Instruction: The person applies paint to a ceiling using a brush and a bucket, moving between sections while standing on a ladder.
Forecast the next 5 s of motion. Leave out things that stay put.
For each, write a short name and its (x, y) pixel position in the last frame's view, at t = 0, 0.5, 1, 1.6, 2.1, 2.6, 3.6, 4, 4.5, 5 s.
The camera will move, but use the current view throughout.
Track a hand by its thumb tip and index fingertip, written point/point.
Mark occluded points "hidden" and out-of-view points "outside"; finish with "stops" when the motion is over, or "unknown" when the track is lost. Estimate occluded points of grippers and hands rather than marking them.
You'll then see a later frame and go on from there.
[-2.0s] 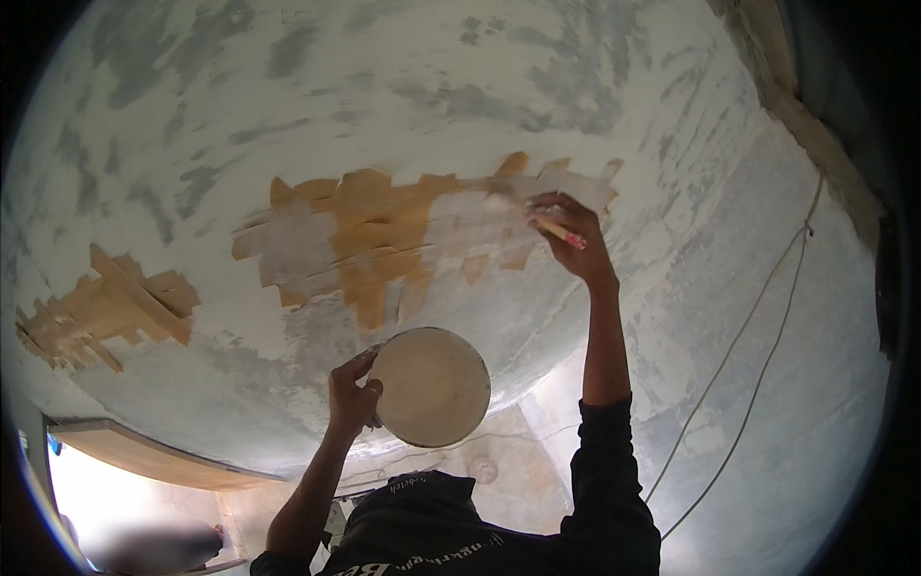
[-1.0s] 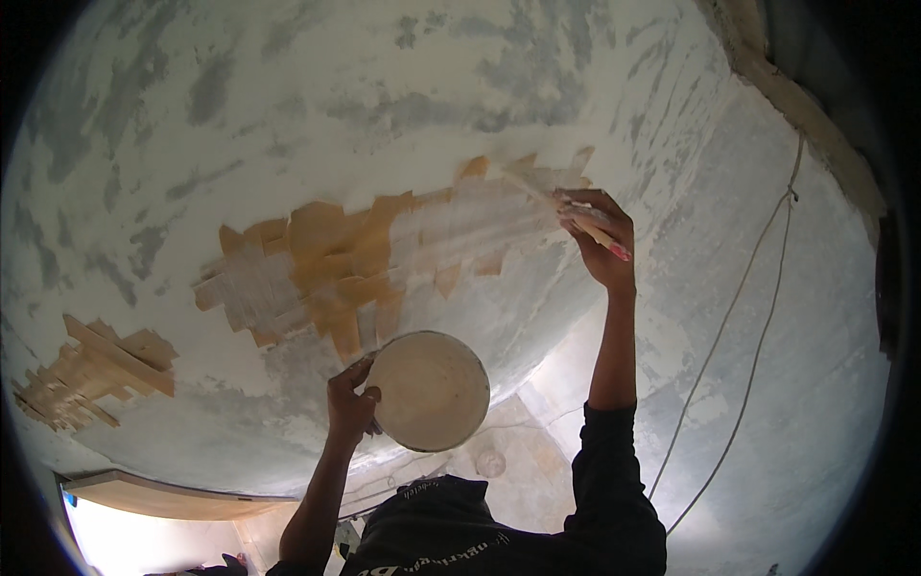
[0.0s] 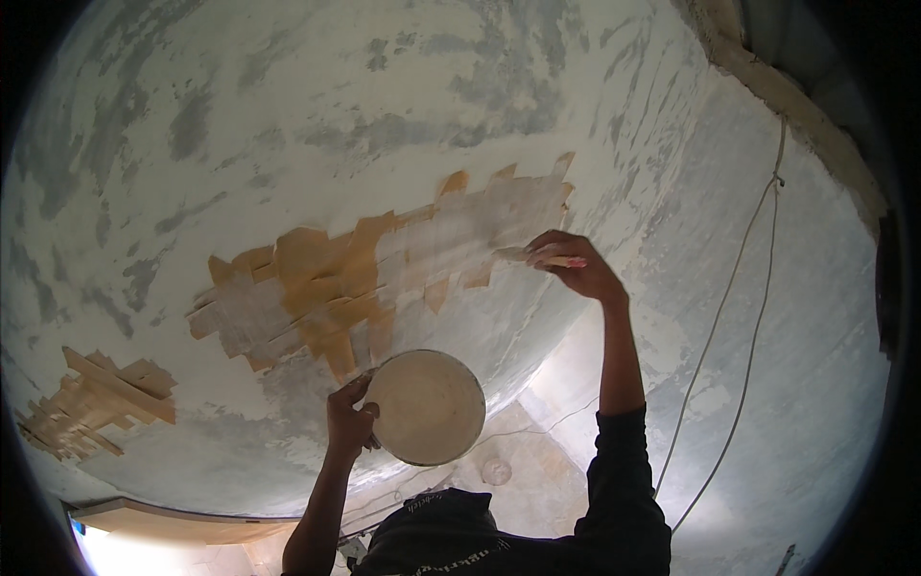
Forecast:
white paint bucket: (424, 408) (434, 407) (436, 410) (441, 401) (446, 404) (452, 402) (421, 444) (404, 450) (397, 459) (405, 471)
paintbrush with red-tipped wooden handle: (535, 258) (571, 203) (549, 241) (566, 250) (598, 193) (591, 216) (416, 416) (394, 459) (386, 452) (392, 451)
left hand: (370, 411)/(375, 374) (380, 410)/(386, 373) (383, 412)/(391, 375) (390, 402)/(399, 366) (396, 402)/(406, 365) (400, 399)/(412, 364) (375, 438)/(378, 405) (355, 455)/(351, 424) (351, 456)/(347, 428) (355, 467)/(358, 440)
right hand: (539, 268)/(533, 262) (567, 211)/(564, 199) (551, 250)/(545, 241) (569, 260)/(564, 254) (596, 203)/(595, 192) (587, 220)/(585, 214) (422, 424)/(412, 422) (402, 464)/(393, 462) (390, 463)/(378, 461) (412, 464)/(381, 456)

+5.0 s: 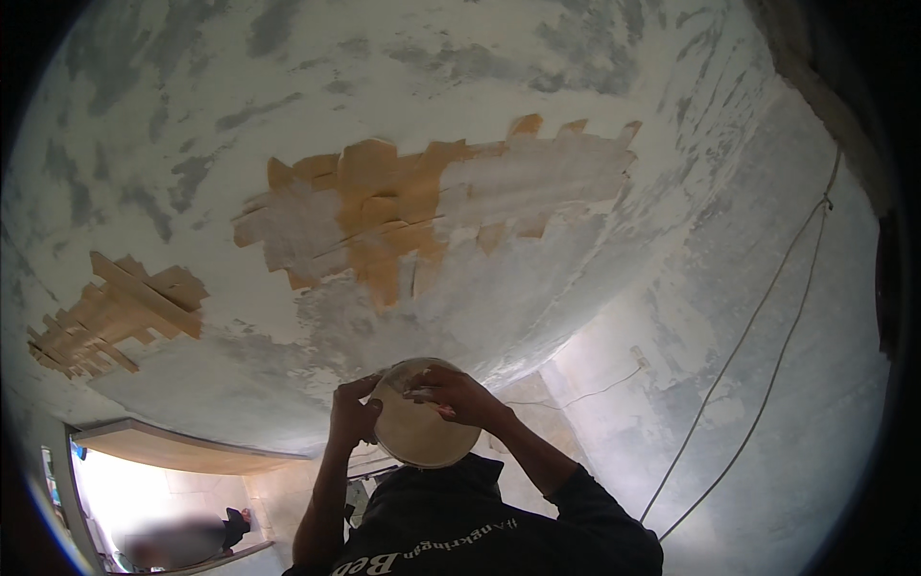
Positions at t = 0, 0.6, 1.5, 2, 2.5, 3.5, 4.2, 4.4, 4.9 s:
white paint bucket: (426, 416) (421, 413) (417, 371) (415, 378) (417, 376) (402, 380) (377, 378) (369, 376) (379, 389)
paintbrush with red-tipped wooden handle: (417, 393) (426, 392) (466, 250) (507, 239) (468, 207) (439, 202) (394, 245) (411, 254) (376, 331)
left hand: (376, 405)/(383, 378) (370, 405)/(382, 377) (361, 370)/(371, 335) (358, 375)/(365, 342) (362, 369)/(370, 335) (348, 377)/(353, 344) (325, 382)/(327, 347) (320, 385)/(323, 350) (326, 385)/(322, 354)
right hand: (434, 409)/(405, 396) (435, 412)/(409, 393) (478, 270)/(456, 255) (507, 261)/(486, 237) (475, 218)/(457, 203) (461, 225)/(421, 200) (406, 254)/(385, 244) (408, 273)/(396, 262) (384, 395)/(378, 393)

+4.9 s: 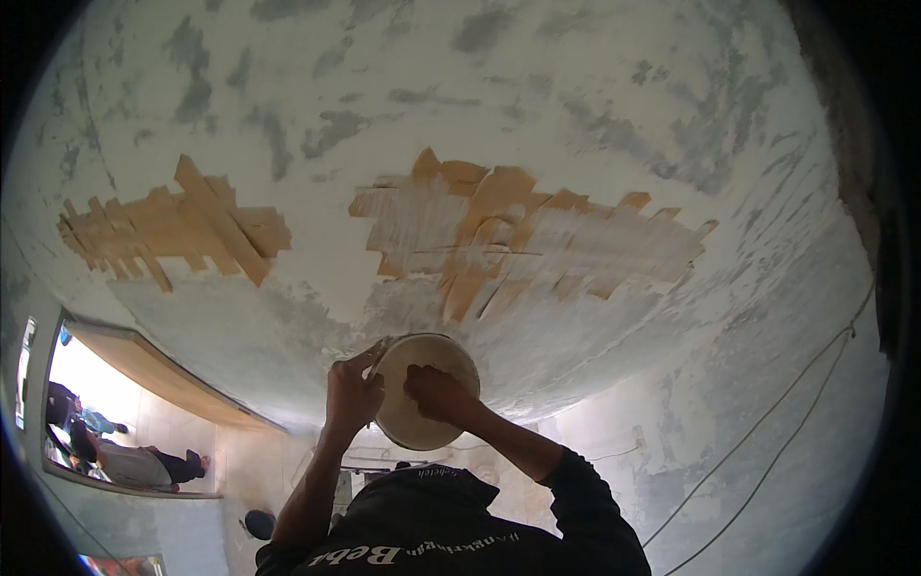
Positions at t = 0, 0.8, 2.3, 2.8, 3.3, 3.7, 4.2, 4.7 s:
white paint bucket: (424, 393) (396, 396) (443, 403) (492, 339) (535, 259) (524, 282) (538, 280) (534, 299)
paintbrush with red-tipped wooden handle: (449, 339) (383, 392) (402, 366) (623, 277) (755, 11) (677, 123) hidden (642, 174)
left hand: (374, 374)/(380, 343) (350, 389)/(353, 365) (400, 375)/(410, 346) (427, 304)/(453, 268) (474, 197)/(496, 167) (466, 231)/(488, 190) (485, 223)/(506, 196) (482, 244)/(501, 210)
right hand: (417, 400)/(411, 396) (379, 401)/(370, 397) (404, 392)/(392, 380) (596, 290)/(598, 272) (749, 15)/outside (681, 145)/(673, 119) unknown

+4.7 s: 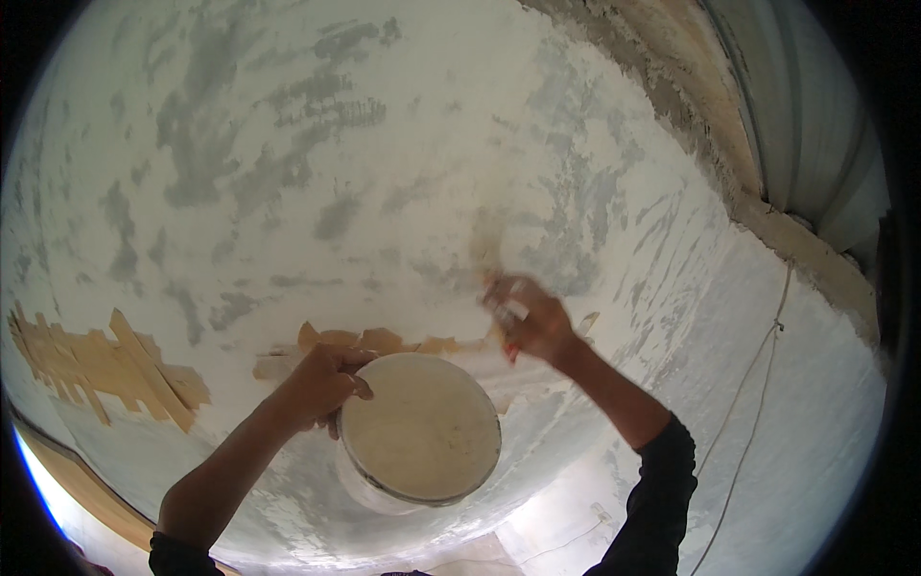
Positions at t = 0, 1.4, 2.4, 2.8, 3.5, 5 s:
white paint bucket: (419, 432) (402, 467) (392, 479) (393, 479) (392, 478) (308, 560)
paintbrush with red-tipped wooden handle: (498, 302) (469, 315) (453, 302) (513, 194) (416, 280) (310, 547)
left hand: (363, 394)/(378, 361) (352, 442)/(368, 409) (340, 456)/(352, 427) (341, 456)/(352, 425) (343, 455)/(352, 423) (270, 565)/(257, 538)
right hand: (496, 320)/(487, 295) (468, 319)/(458, 314) (452, 315)/(443, 300) (498, 202)/(482, 187) (419, 287)/(409, 278) (311, 555)/(301, 549)

